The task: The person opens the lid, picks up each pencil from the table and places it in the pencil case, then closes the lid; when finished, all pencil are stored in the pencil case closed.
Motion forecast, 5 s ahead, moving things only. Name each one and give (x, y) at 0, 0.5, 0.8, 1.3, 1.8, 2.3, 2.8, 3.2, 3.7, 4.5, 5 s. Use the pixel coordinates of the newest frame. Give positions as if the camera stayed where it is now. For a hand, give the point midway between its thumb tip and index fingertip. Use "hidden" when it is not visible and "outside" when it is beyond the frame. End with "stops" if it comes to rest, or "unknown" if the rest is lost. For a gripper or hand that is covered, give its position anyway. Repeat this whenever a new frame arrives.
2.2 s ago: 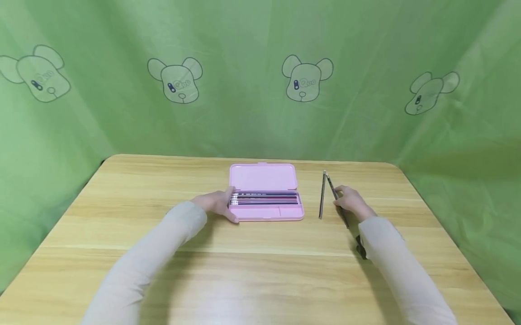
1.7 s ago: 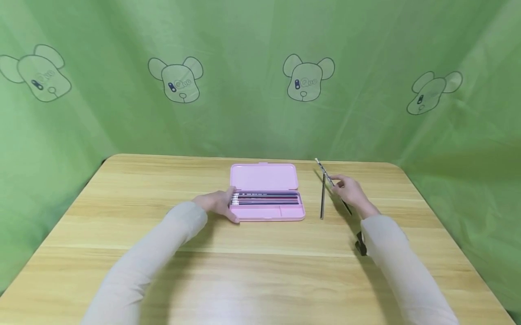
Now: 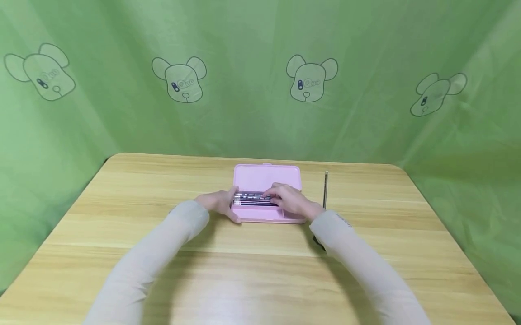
right hand: (279, 198) (280, 200) (280, 200) (280, 201) (281, 200) (280, 199) (280, 200) (279, 200) (291, 193) (331, 184) (334, 190)

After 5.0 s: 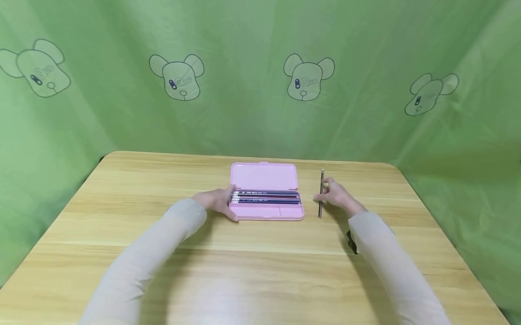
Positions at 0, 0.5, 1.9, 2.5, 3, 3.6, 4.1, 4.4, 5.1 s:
dark striped pencil: (321, 193) (322, 195) (291, 182) (264, 198) (263, 200) stops
right hand: (330, 188) (330, 190) (312, 188) (285, 199) (281, 201) (282, 201) (295, 187) (308, 178) (314, 171)

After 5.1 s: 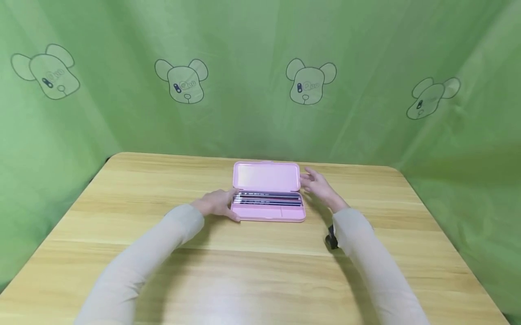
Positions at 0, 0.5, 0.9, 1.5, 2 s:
left hand: (253, 203) (254, 201) (252, 197) (256, 185) unknown
right hand: (315, 173) (320, 164) (313, 170) (310, 185) unknown

